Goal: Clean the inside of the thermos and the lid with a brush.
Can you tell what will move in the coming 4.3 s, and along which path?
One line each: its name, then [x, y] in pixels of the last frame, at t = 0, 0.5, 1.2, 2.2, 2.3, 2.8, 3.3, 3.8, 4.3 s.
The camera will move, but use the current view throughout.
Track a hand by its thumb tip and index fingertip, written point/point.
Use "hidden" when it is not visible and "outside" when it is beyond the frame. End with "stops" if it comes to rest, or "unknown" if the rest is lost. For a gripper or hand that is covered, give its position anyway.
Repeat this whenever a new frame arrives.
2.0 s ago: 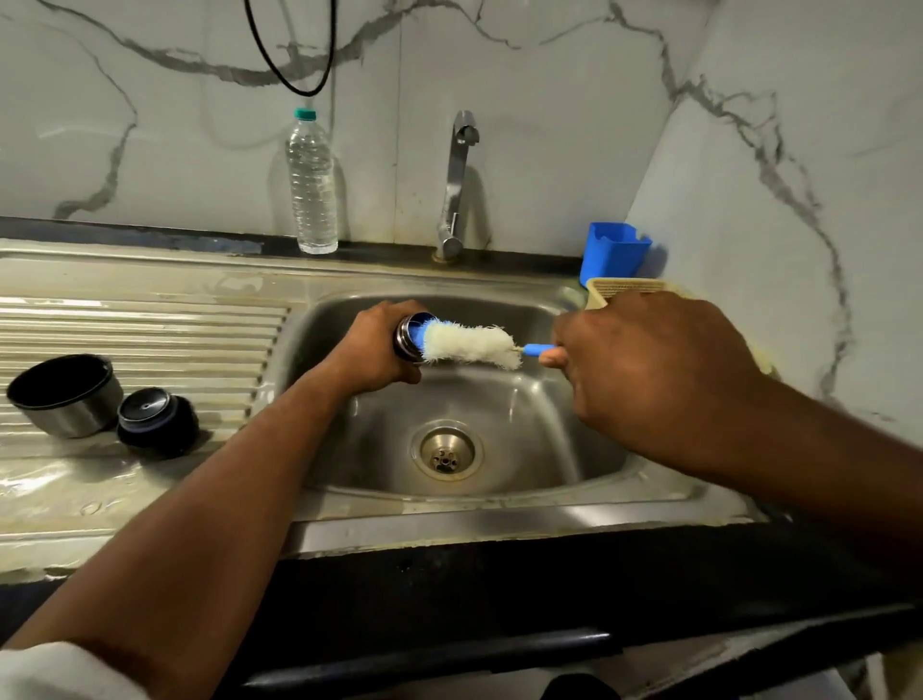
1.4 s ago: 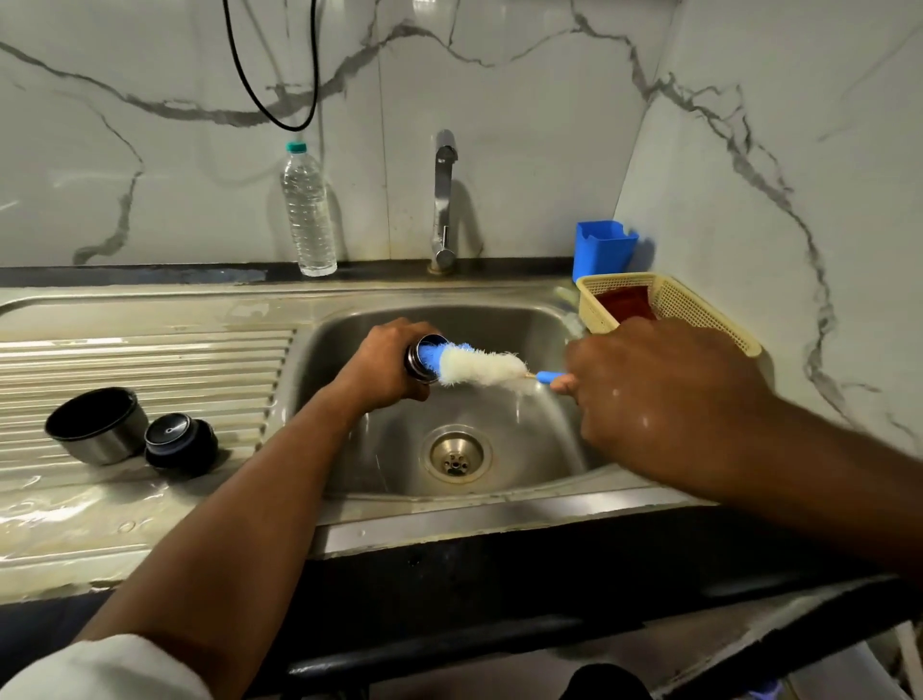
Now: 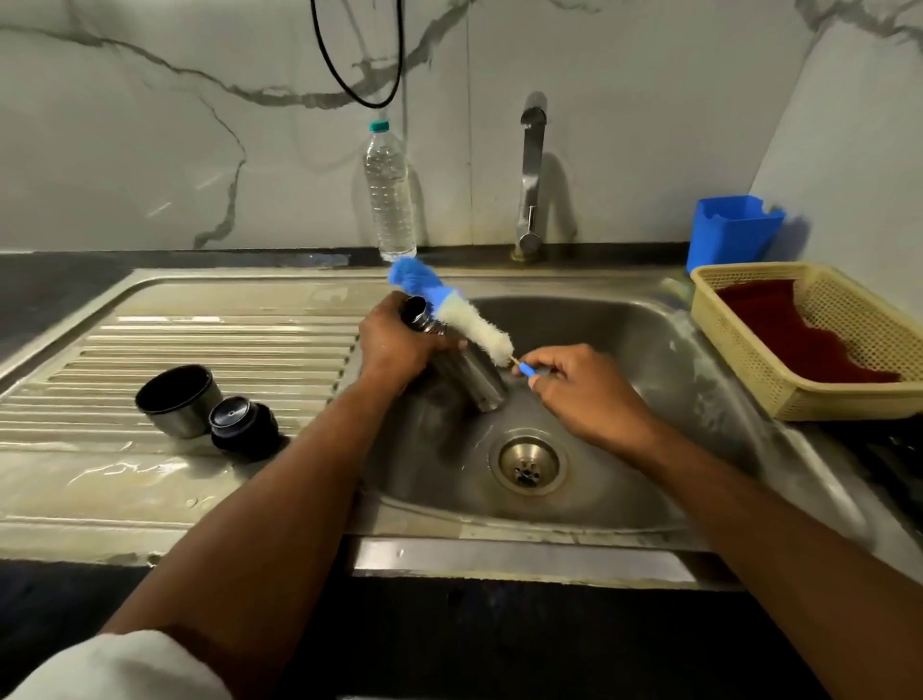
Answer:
stainless steel thermos: [461, 361] [465, 368] [478, 373] [480, 377] [482, 374] [487, 380] [486, 380] [476, 366] [484, 371]
blue and white bottle brush: [472, 326] [483, 341] [537, 371] [525, 369] [566, 389] [505, 356] [510, 361] [544, 374] [556, 377]
left hand: [471, 339]/[429, 310] [464, 354]/[427, 321] [468, 364]/[438, 343] [465, 365]/[431, 331] [468, 366]/[431, 337] [470, 374]/[441, 344] [474, 362]/[443, 336] [470, 361]/[425, 324] [465, 380]/[443, 340]
right hand: [535, 378]/[514, 377] [551, 385]/[516, 386] [583, 400]/[570, 416] [576, 393]/[570, 412] [601, 408]/[602, 419] [562, 385]/[543, 393] [567, 387]/[545, 404] [590, 398]/[577, 415] [600, 402]/[586, 412]

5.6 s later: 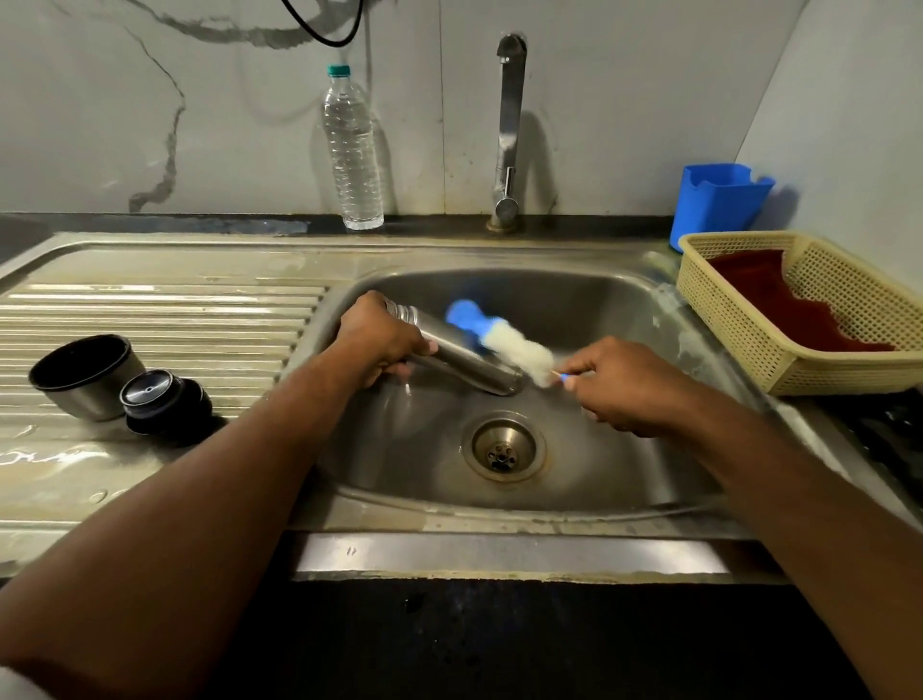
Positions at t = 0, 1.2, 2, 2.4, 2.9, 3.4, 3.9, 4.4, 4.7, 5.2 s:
blue and white bottle brush: [516, 349] [491, 326] [482, 335] [486, 339] [558, 374] [531, 361] [490, 347] [533, 358] [478, 342] [539, 358]
left hand: [435, 349]/[409, 323] [445, 341]/[416, 312] [442, 344]/[411, 314] [443, 347]/[409, 319] [443, 359]/[404, 324] [431, 366]/[408, 325] [443, 352]/[409, 318] [438, 335]/[397, 301] [442, 344]/[382, 310] [442, 355]/[406, 344]
right hand: [571, 380]/[554, 394] [554, 358]/[533, 373] [550, 370]/[530, 389] [553, 373]/[535, 393] [594, 396]/[594, 409] [575, 388]/[567, 405] [554, 381]/[536, 401] [576, 387]/[572, 405] [547, 375]/[530, 396] [571, 387]/[578, 397]

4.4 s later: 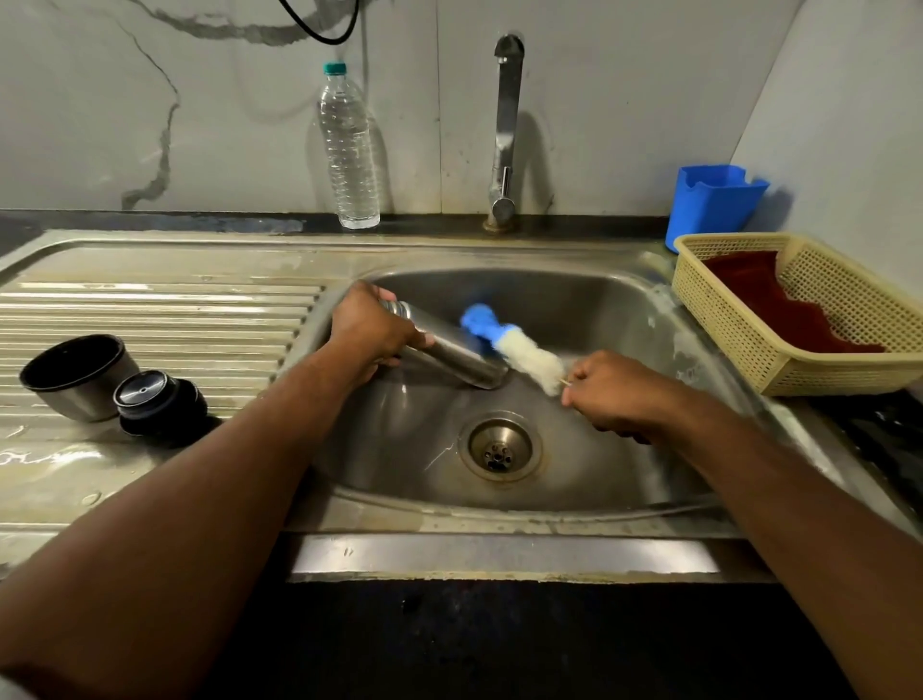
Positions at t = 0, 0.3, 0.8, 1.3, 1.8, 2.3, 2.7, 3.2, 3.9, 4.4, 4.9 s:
stainless steel thermos: [448, 349] [449, 358] [455, 353] [456, 357] [447, 351] [449, 357] [451, 362] [446, 350] [435, 351] [414, 342] [405, 359]
blue and white bottle brush: [529, 358] [474, 342] [535, 358] [554, 371] [510, 350] [475, 336] [477, 339] [502, 345] [496, 326] [496, 261] [482, 311]
left hand: [434, 335]/[393, 300] [438, 344]/[378, 309] [438, 354]/[402, 343] [438, 342]/[399, 318] [432, 353]/[390, 320] [434, 365]/[403, 331] [441, 346]/[411, 327] [429, 354]/[391, 308] [448, 320]/[408, 302] [441, 271]/[428, 289] [441, 343]/[422, 307]
right hand: [571, 387]/[568, 404] [543, 375]/[526, 396] [567, 387]/[573, 397] [584, 396]/[588, 395] [558, 381]/[549, 397] [543, 374]/[525, 393] [546, 375]/[527, 394] [562, 376]/[548, 394] [551, 357]/[536, 381] [563, 319]/[548, 309] [559, 344]/[540, 345]

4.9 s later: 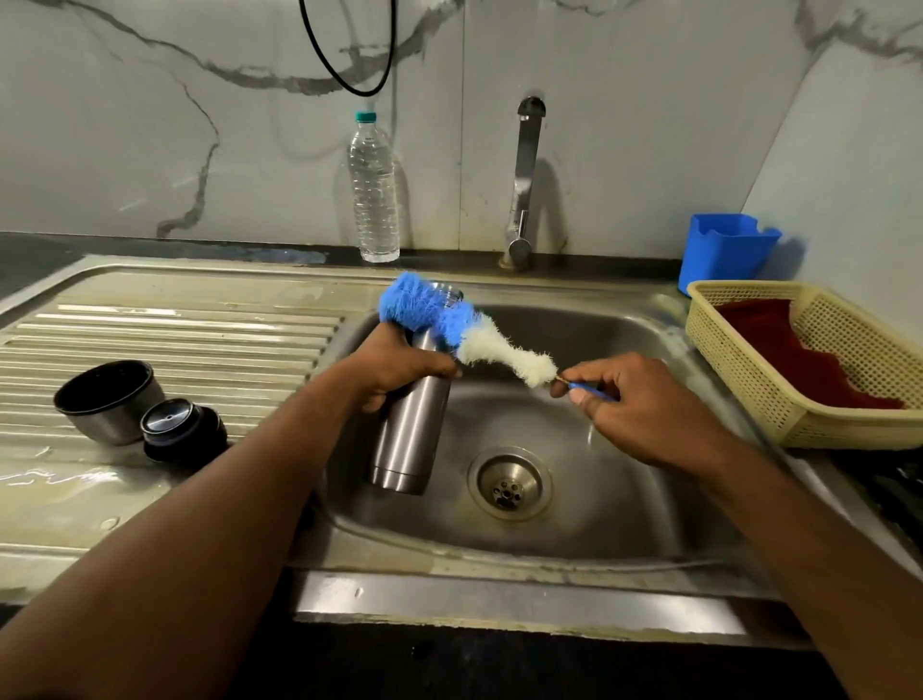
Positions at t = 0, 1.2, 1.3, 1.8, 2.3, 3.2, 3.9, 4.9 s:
stainless steel thermos: [420, 393] [415, 397] [414, 395] [422, 395] [413, 389] [417, 383] [426, 382] [431, 375]
blue and white bottle brush: [498, 349] [492, 350] [509, 330] [492, 351] [511, 327] [510, 324] [496, 342] [519, 321]
left hand: [456, 378]/[439, 342] [457, 376]/[431, 355] [457, 378]/[424, 353] stops

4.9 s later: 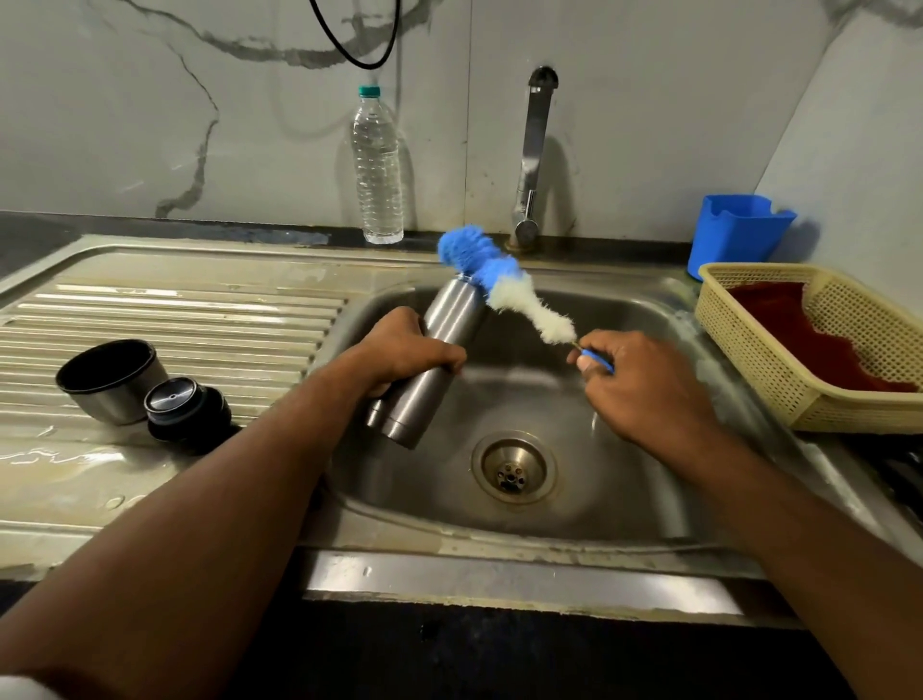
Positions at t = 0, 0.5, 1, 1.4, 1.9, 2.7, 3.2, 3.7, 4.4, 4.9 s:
stainless steel thermos: [436, 358] [431, 363] [437, 356] [432, 362] [432, 356] [437, 353] [432, 357] [442, 349] [427, 310] [415, 307]
blue and white bottle brush: [526, 303] [509, 314] [508, 324] [509, 320] [521, 307] [517, 309] [507, 322] [534, 296] [519, 293] [501, 334]
left hand: [458, 370]/[428, 338] [455, 369]/[428, 336] [460, 370]/[431, 339] [458, 373]/[428, 335] [462, 364]/[429, 335] [459, 368]/[428, 336] [457, 376]/[425, 336] [471, 356]/[446, 330] [424, 303]/[439, 323] [414, 288]/[438, 316]
right hand: [582, 362]/[574, 366] [575, 365]/[567, 368] [579, 367]/[576, 376] [580, 367]/[575, 374] [586, 363]/[580, 366] [579, 360]/[575, 368] [580, 363]/[575, 374] [588, 347]/[582, 356] [583, 341]/[581, 364] [568, 361]/[577, 385]

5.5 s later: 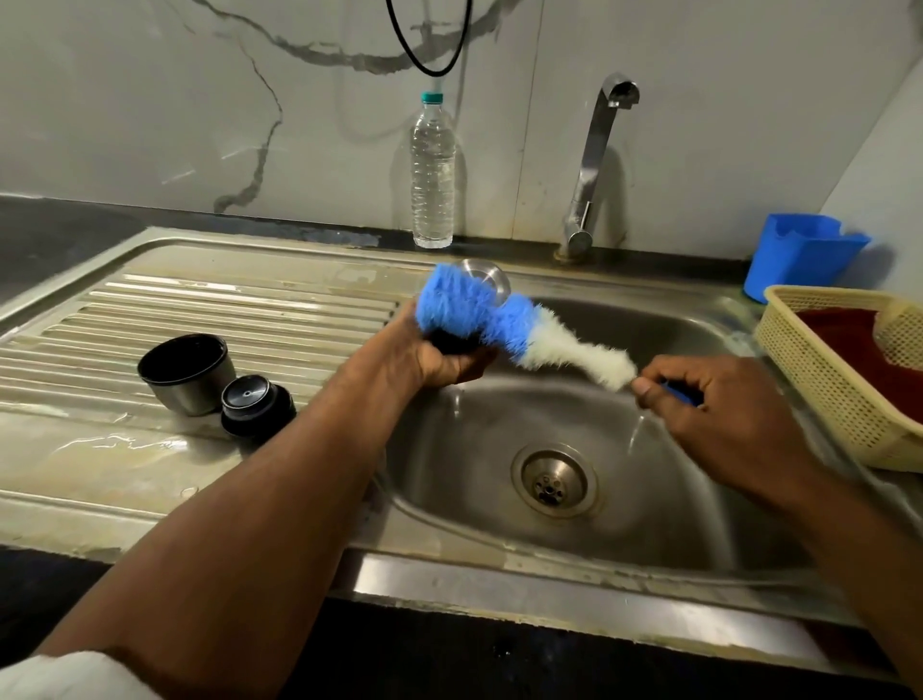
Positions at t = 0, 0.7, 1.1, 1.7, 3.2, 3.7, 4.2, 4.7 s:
stainless steel thermos: [470, 309] [468, 310] [466, 313] [467, 314] [481, 367] [486, 370] stops
blue and white bottle brush: [570, 351] [572, 329] [569, 334] [558, 347] [614, 312] [611, 316] [611, 319] [617, 325]
left hand: [469, 297]/[492, 322] [470, 294]/[490, 322] [471, 294]/[491, 323] [465, 296]/[489, 324] [503, 387]/[473, 339] [504, 394]/[476, 338] [455, 377]/[418, 290] [281, 435]/[286, 357]
right hand: [636, 382]/[647, 409] [630, 378]/[652, 410] [628, 381]/[647, 412] [627, 386]/[649, 416] [658, 363]/[662, 398] [653, 363]/[654, 397] [651, 364]/[647, 397] [654, 374]/[655, 406]

